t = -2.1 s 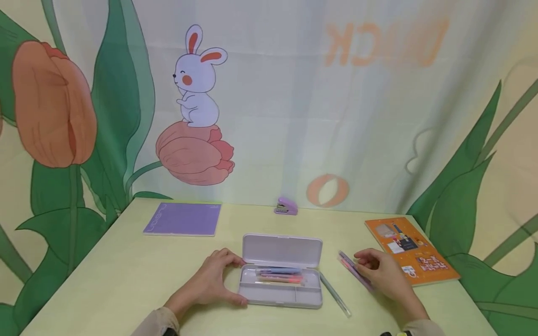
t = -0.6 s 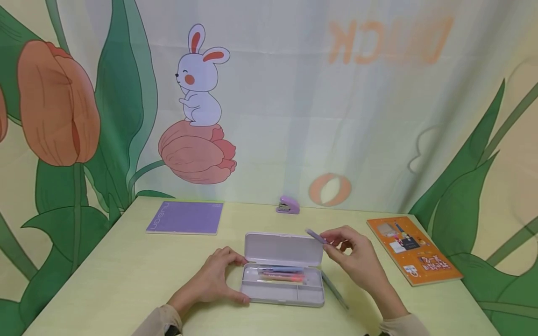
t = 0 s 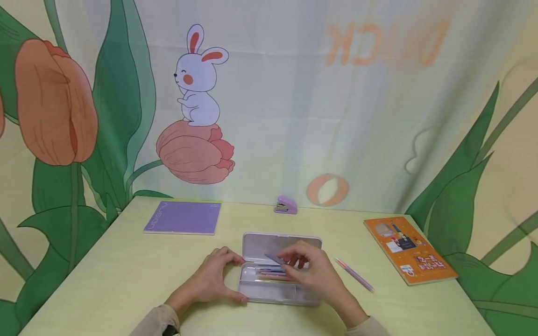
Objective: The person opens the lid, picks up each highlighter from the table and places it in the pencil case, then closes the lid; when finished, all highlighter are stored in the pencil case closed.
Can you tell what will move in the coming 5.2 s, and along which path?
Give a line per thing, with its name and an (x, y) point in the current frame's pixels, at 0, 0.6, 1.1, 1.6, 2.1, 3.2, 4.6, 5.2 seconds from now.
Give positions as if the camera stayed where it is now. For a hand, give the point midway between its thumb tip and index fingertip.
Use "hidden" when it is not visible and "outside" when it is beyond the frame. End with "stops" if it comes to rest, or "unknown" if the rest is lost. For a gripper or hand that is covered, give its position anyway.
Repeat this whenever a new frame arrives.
purple highlighter: (283, 265) (269, 279) (266, 290) stops
pink highlighter: (354, 274) (354, 274) (354, 274) (354, 274) (354, 274) (355, 265) (272, 279) (266, 294)
right hand: (279, 255) (269, 271) (288, 251) (333, 235) (347, 253) (345, 255) (269, 270) (275, 265)

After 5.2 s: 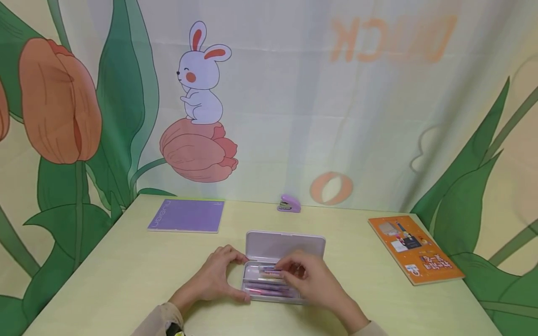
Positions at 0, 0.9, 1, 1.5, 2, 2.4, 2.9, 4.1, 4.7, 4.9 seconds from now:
green highlighter: (337, 290) (337, 290) (337, 290) (337, 290) (337, 288) (343, 280) (343, 272) (269, 272) (271, 288) (271, 288)
right hand: (278, 264) (328, 239) (332, 242) (332, 261) (329, 277) (337, 273) (335, 264) (271, 267) (276, 263) (288, 252)

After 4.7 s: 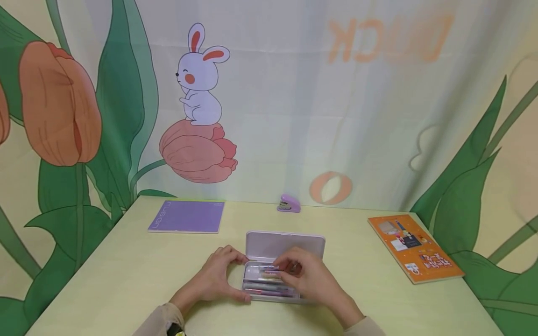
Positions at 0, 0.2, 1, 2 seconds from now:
right hand: (276, 263) (288, 251) (314, 254) (307, 266)

